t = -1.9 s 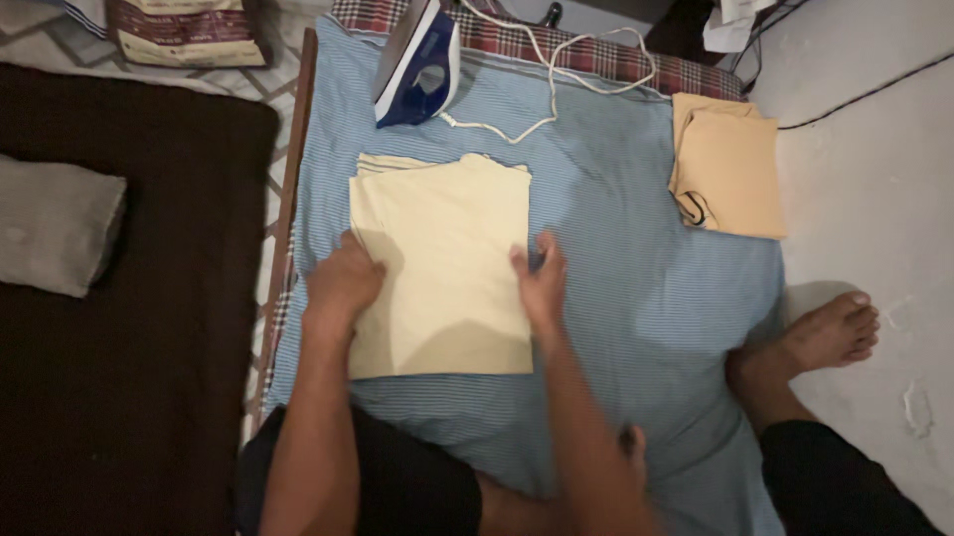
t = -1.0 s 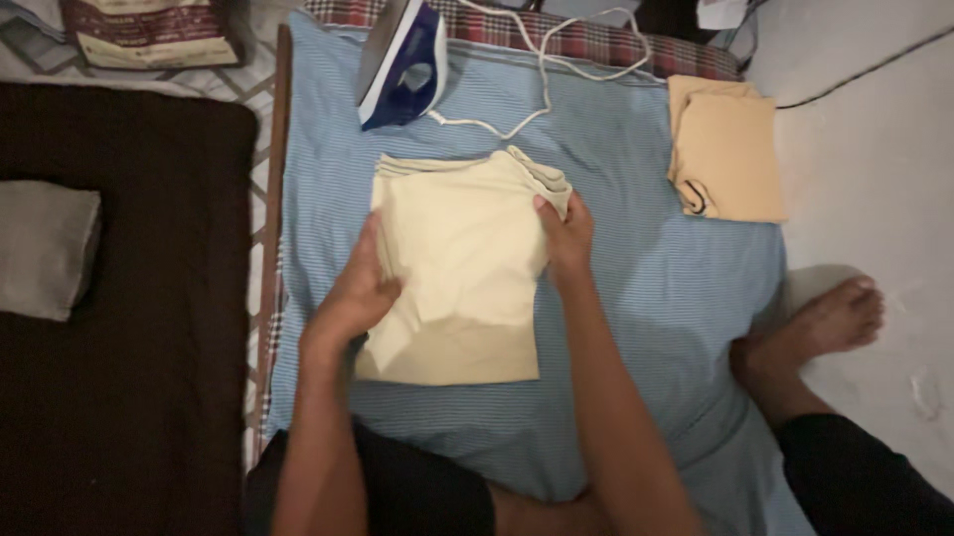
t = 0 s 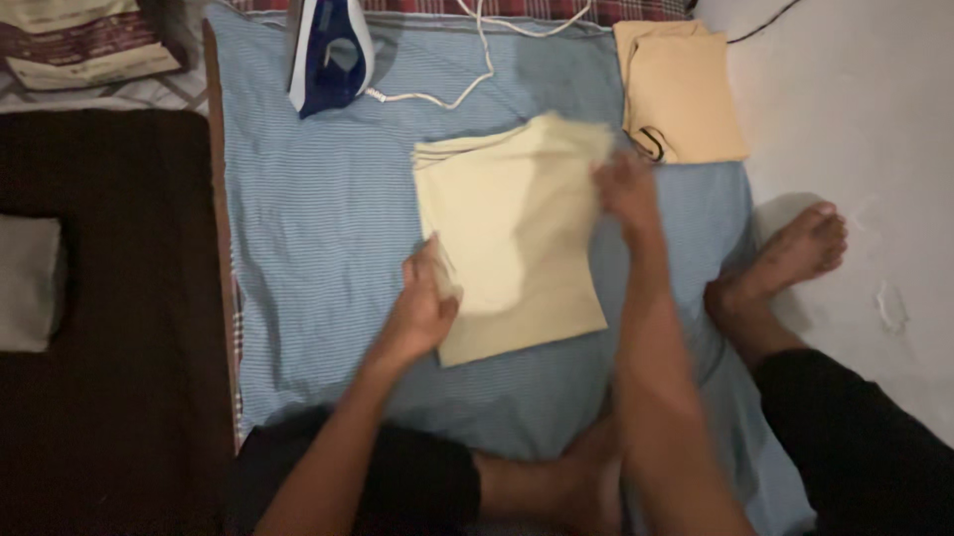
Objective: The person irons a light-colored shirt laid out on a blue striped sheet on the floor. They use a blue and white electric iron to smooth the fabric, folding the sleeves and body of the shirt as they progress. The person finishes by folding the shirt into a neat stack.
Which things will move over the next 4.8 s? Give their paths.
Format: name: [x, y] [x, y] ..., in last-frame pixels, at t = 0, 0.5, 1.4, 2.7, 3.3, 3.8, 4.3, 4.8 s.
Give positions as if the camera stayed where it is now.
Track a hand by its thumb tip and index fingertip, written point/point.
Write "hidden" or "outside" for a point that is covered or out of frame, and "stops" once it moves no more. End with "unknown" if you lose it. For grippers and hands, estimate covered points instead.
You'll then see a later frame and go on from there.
left hand: [462, 294]/[435, 233] [442, 242]/[417, 199] [459, 255]/[446, 196] [501, 286]/[492, 235] [499, 294]/[490, 242] [487, 269]/[489, 244] [472, 254]/[476, 236] [437, 227]/[418, 194]
right hand: [599, 170]/[610, 165] [585, 304]/[600, 293] [460, 221]/[458, 206] [512, 262]/[510, 248] [563, 291]/[575, 269] [567, 293]/[581, 274] stops

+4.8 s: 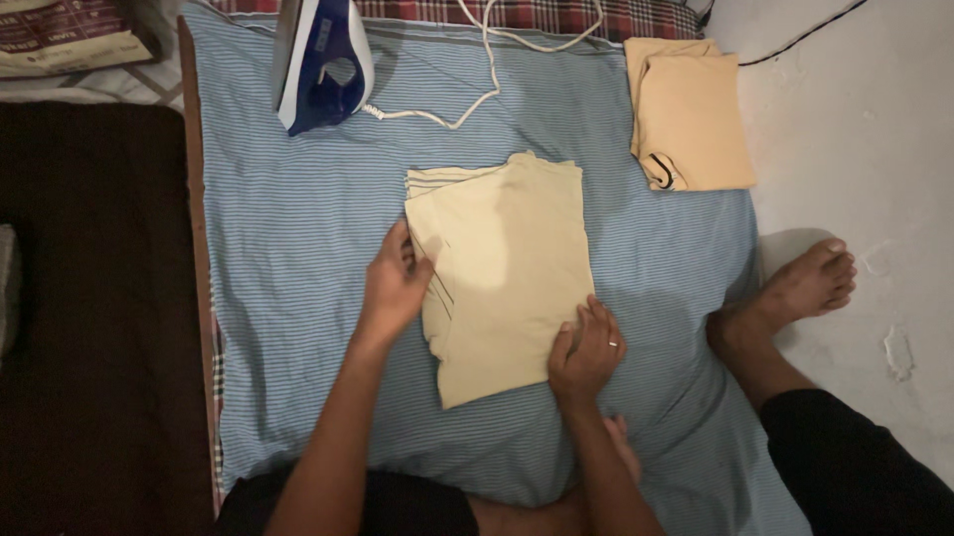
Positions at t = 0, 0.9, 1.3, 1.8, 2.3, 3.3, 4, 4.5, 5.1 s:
blue and white electric iron: [324, 67] [324, 67] [324, 67] [324, 67] [324, 67] [324, 67] [527, 66] [545, 302] [457, 267]
left hand: [429, 258]/[407, 221] [446, 250]/[431, 200] [440, 247]/[429, 204] [435, 246]/[416, 193] [512, 327]/[497, 266] [500, 322]/[486, 281] [503, 319]/[497, 259] [523, 407]/[512, 397] [489, 418]/[475, 402]
right hand: [567, 326]/[581, 307] [567, 327]/[582, 308] [569, 328]/[582, 309] [567, 328]/[582, 309] [567, 271]/[577, 258] [371, 100]/[394, 43] [558, 87]/[585, 55] [544, 264]/[562, 251] [460, 221]/[475, 226]

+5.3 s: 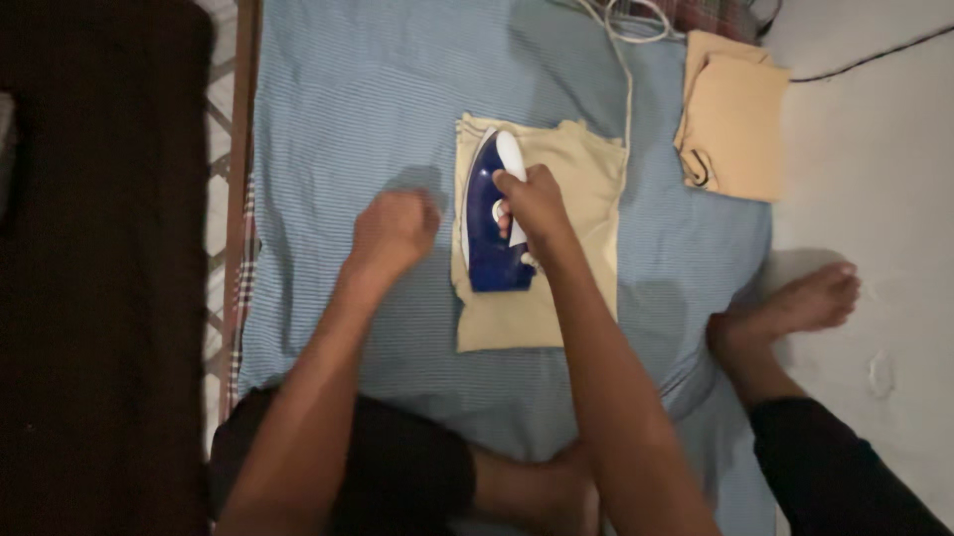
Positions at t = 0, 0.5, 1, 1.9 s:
blue and white electric iron: [496, 213] [492, 258] [488, 247] [475, 191]
left hand: [440, 216]/[432, 223] [448, 186]/[440, 188] [451, 180]/[442, 183] [456, 304]/[454, 302]
right hand: [496, 174]/[505, 187] [482, 223]/[496, 227] [481, 215]/[495, 217] [474, 151]/[482, 164]

